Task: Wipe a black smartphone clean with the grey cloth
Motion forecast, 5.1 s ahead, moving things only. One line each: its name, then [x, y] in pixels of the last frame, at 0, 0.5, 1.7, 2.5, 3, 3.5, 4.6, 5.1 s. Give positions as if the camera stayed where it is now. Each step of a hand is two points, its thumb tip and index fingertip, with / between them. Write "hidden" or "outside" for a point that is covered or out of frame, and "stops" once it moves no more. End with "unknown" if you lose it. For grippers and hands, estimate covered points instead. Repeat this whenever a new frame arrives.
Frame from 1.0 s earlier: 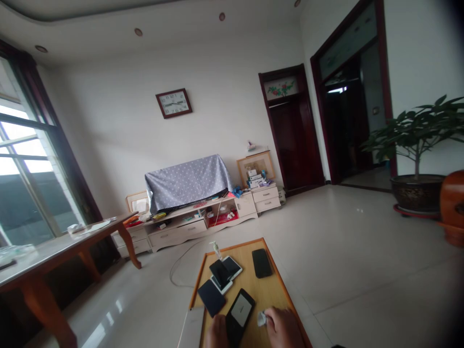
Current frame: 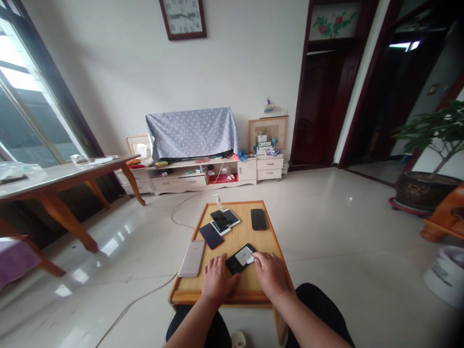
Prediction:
small grey cloth: [250, 258] [234, 261] [231, 253] [241, 259] [233, 254] [251, 247] [255, 251] [248, 257]
left hand: [235, 275]/[226, 255] [230, 273]/[224, 252] [228, 272]/[221, 252] [231, 275]/[224, 254] [226, 270]/[224, 254] [230, 277]/[224, 255] stops
right hand: [259, 260]/[253, 257] [235, 268]/[231, 261] [228, 260]/[226, 255] [238, 271]/[235, 262] [228, 266]/[225, 260] [244, 259]/[243, 252] [245, 263]/[245, 256] [240, 270]/[240, 263]

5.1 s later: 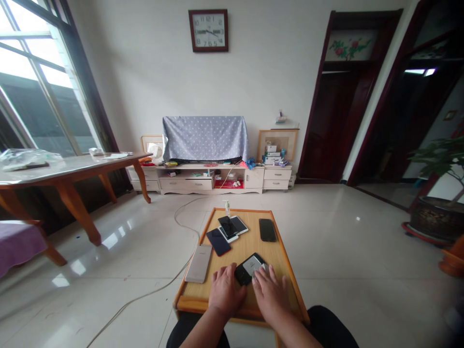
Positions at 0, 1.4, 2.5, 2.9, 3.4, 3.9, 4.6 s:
small grey cloth: [262, 268] [240, 262] [250, 271] [261, 262] [261, 260] [253, 254] [249, 274]
right hand: [255, 281]/[252, 274] [236, 270]/[231, 268] [244, 284]/[240, 277] [251, 276]/[250, 268] [251, 271]/[251, 264] [246, 265]/[245, 258] [243, 287]/[242, 276]

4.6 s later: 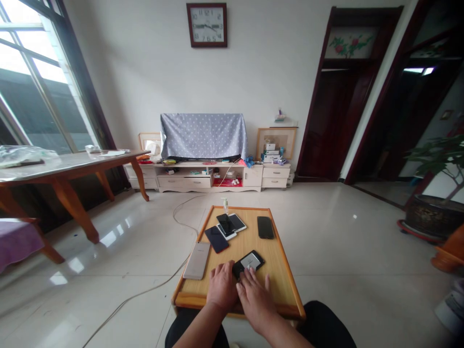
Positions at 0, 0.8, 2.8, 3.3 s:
small grey cloth: [246, 271] [256, 256] [254, 257] [249, 257]
left hand: [235, 284]/[235, 264] [239, 285]/[235, 265] [236, 274]/[237, 269] [234, 273]/[236, 271]
right hand: [240, 283]/[239, 273] [252, 265]/[255, 255] [256, 248]/[254, 248] [251, 246]/[251, 249]

